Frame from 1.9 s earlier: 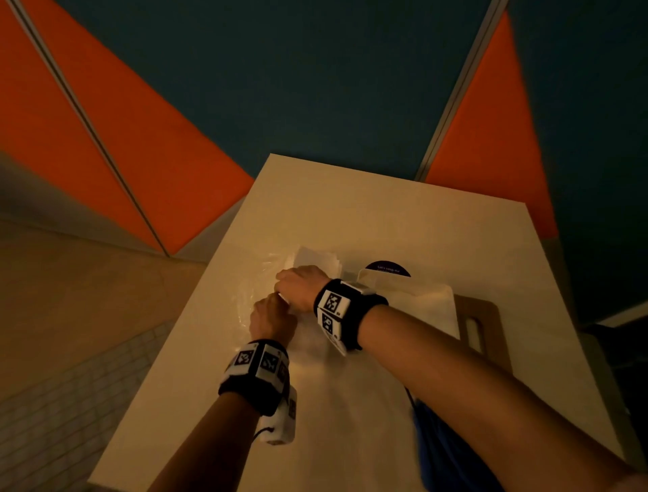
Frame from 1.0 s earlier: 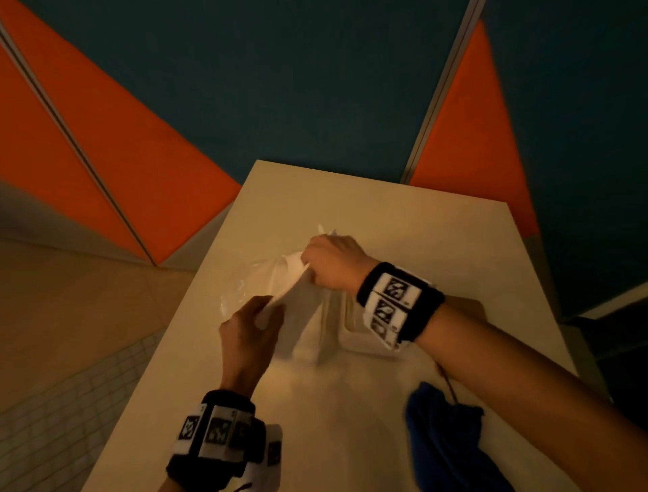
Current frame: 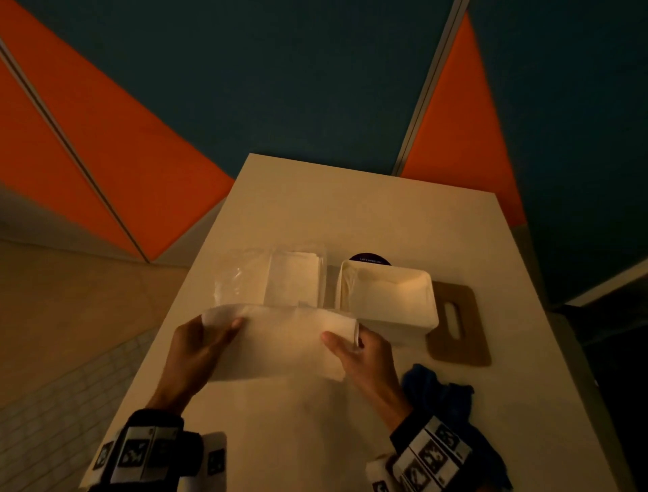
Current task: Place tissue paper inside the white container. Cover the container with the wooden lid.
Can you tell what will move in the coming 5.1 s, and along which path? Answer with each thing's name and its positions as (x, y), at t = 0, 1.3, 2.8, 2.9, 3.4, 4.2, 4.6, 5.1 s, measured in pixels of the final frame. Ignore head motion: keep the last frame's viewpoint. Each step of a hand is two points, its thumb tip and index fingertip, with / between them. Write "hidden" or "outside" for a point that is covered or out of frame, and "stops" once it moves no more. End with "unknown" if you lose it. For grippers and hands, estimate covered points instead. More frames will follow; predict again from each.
stack of white tissue paper: (281, 342) (399, 289) (408, 290) (405, 291) (414, 290) (404, 284) (394, 280) (395, 282)
slotted wooden lid: (458, 323) (458, 323) (458, 323) (458, 323) (474, 315) (472, 252) (487, 263) (439, 259)
left hand: (246, 316)/(238, 320) (365, 276)/(362, 232) (360, 302)/(353, 278) (363, 299)/(357, 277) (376, 291)/(374, 275) (439, 319)/(438, 294) (441, 316)/(439, 296) (430, 308)/(432, 305)
right hand: (325, 336)/(330, 322) (417, 286)/(424, 276) (434, 284)/(432, 273) (458, 293)/(454, 288) (435, 332)/(459, 305) (452, 303)/(459, 276) (464, 312)/(474, 284) (438, 308)/(435, 274)

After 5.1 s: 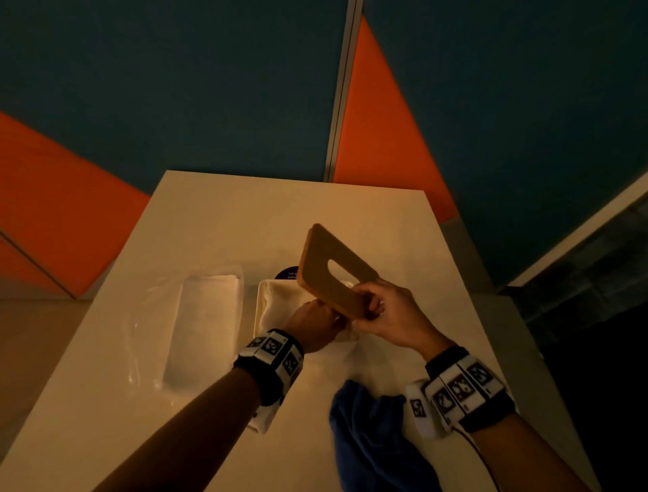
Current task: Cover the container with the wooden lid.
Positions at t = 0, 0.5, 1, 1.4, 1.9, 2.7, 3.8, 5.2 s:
stack of white tissue paper: (292, 305) (301, 305) (301, 305) (301, 305) (301, 305) hidden hidden (311, 312)
slotted wooden lid: (338, 274) (313, 295) (306, 307) (304, 308) (304, 316) (301, 325) stops
left hand: (350, 321)/(354, 316) (324, 357)/(324, 323) (264, 308)/(264, 307) (259, 308)/(256, 308) (258, 317)/(254, 321) (309, 309)/(299, 312) (311, 313)/(320, 299) (301, 303)/(310, 300)
right hand: (352, 322)/(349, 286) (334, 335)/(328, 300) (330, 343)/(319, 305) (330, 345)/(319, 307) (330, 351)/(319, 313) (331, 355)/(321, 320) (330, 358)/(325, 290) (334, 357)/(322, 281)

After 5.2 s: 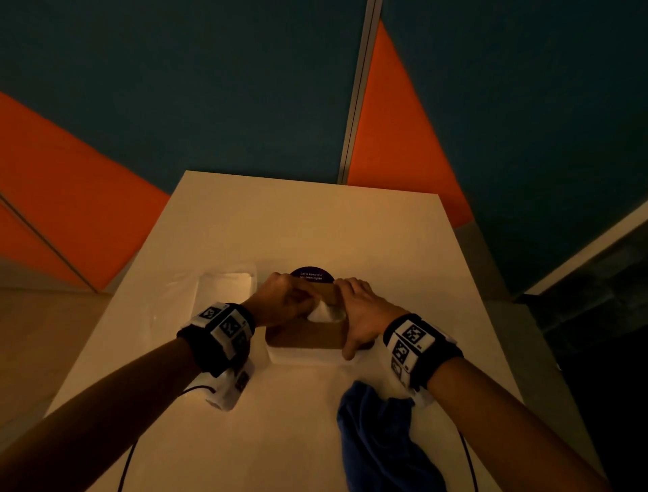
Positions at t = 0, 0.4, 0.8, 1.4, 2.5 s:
left hand: (312, 302)/(321, 300) (286, 356)/(301, 288) (285, 359)/(304, 295) (311, 303)/(319, 298) (287, 359)/(300, 286)

